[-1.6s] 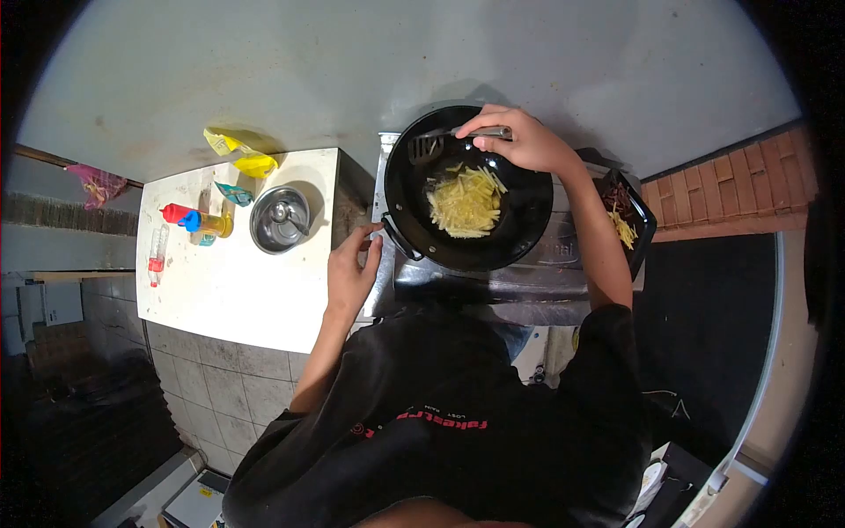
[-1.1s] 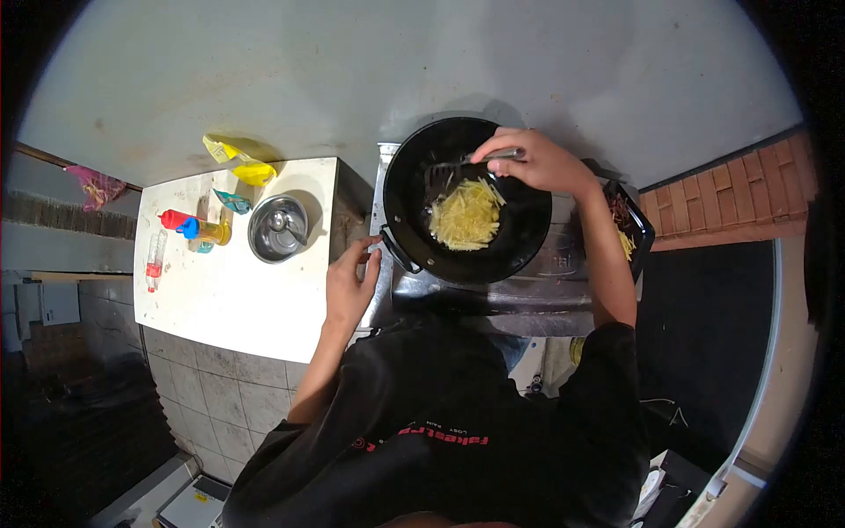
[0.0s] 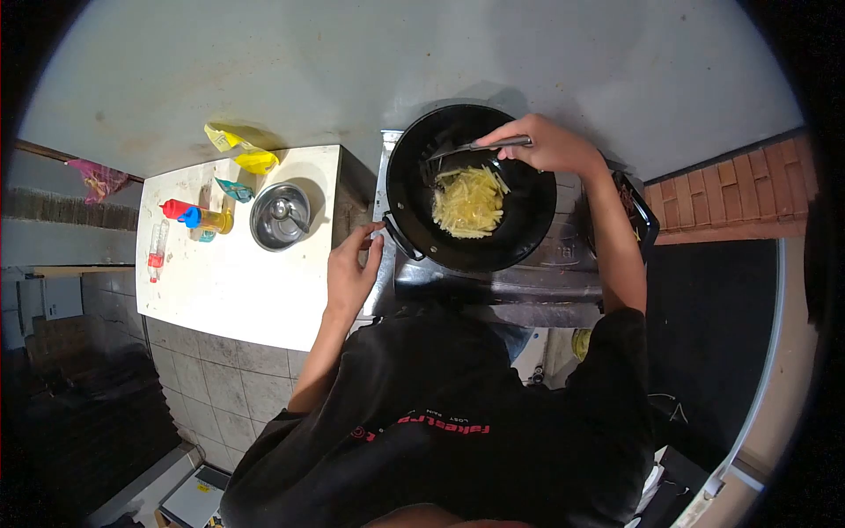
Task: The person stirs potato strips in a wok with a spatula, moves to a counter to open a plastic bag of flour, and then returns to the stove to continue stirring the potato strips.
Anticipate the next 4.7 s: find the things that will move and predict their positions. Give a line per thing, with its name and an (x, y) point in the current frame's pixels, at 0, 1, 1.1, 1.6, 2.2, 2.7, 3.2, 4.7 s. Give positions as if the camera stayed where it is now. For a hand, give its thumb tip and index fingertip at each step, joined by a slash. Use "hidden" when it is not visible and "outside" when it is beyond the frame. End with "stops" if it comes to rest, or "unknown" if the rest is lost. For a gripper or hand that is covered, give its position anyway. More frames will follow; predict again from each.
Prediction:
metal slotted spatula: (469, 147) (446, 134) (445, 131) (458, 162) (448, 132) (450, 137) (456, 161) (502, 213)
right hand: (501, 156)/(475, 143) (473, 133)/(468, 127) (468, 128)/(463, 122) (472, 153)/(467, 151) (465, 121)/(463, 122) (467, 127)/(463, 127) (475, 151)/(473, 152) (531, 231)/(522, 219)

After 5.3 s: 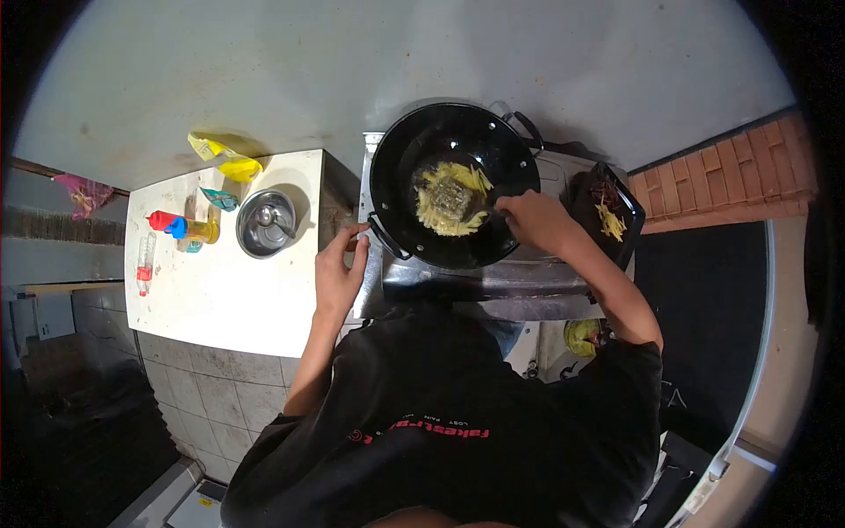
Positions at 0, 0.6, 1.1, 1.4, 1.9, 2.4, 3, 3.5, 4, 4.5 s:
metal slotted spatula: (478, 210) (486, 196) (478, 203) (478, 208) (474, 199) (478, 212) (479, 203) (486, 192) (522, 214) (486, 208)
right hand: (517, 220)/(501, 210) (517, 211)/(506, 202) (505, 215)/(496, 212) (506, 219)/(498, 215) (514, 200)/(505, 208) (510, 226)/(499, 215) (503, 221)/(493, 212) (526, 205)/(511, 197) (540, 184)/(549, 188) (510, 204)/(520, 199)

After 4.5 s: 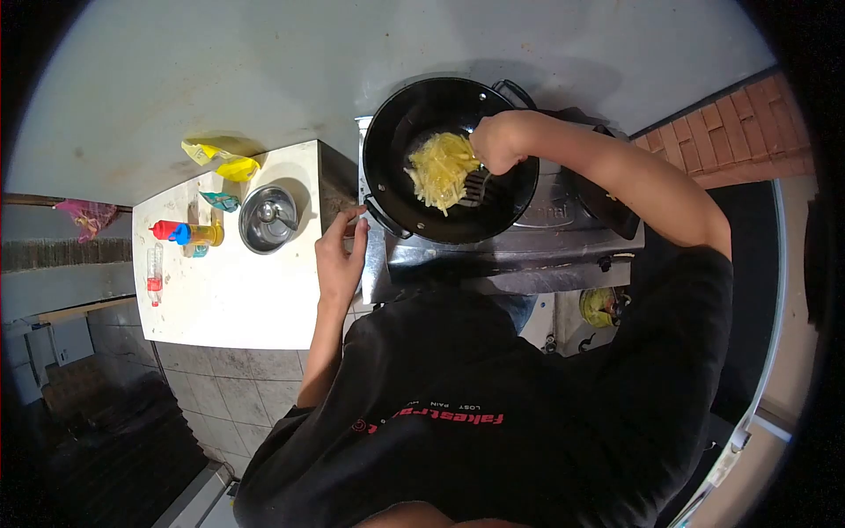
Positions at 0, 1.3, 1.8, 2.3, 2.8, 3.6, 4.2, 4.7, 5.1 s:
metal slotted spatula: (482, 178) (457, 200) (474, 177) (460, 203) (452, 162) (474, 216) (469, 209) (461, 196) (485, 161)
right hand: (506, 171)/(516, 166) (476, 189)/(477, 191) (502, 163)/(501, 171) (481, 192)/(476, 197) (476, 152)/(467, 157) (501, 199)/(493, 207) (494, 187)/(505, 193) (491, 183)/(496, 189) (518, 153)/(508, 152)

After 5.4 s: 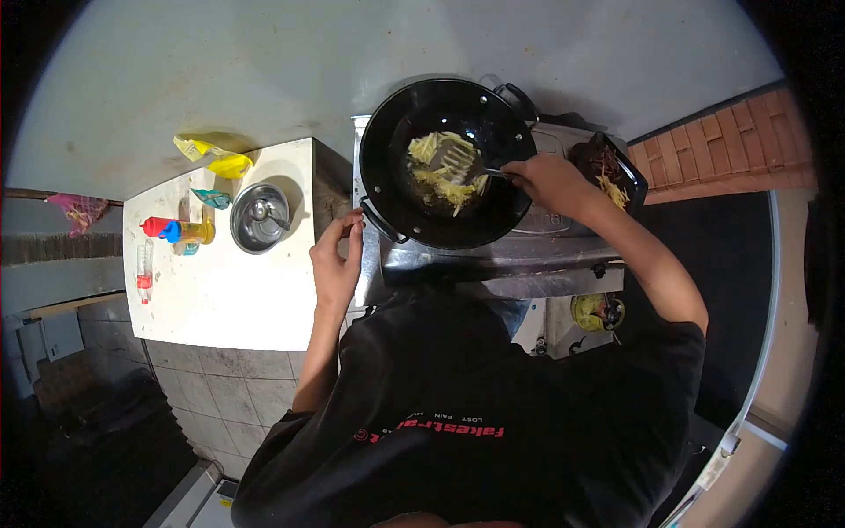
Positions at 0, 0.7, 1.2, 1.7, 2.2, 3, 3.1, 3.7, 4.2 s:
metal slotted spatula: (481, 170) (477, 187) (479, 151) (488, 124) (505, 133) (505, 131) (506, 154) (474, 187) (472, 196)
right hand: (519, 182)/(506, 172) (512, 198)/(504, 194) (529, 185)/(505, 156) (553, 177)/(537, 138) (549, 183)/(534, 142) (553, 193)/(545, 150) (548, 195)/(540, 161) (507, 216)/(498, 194) (505, 216)/(497, 204)

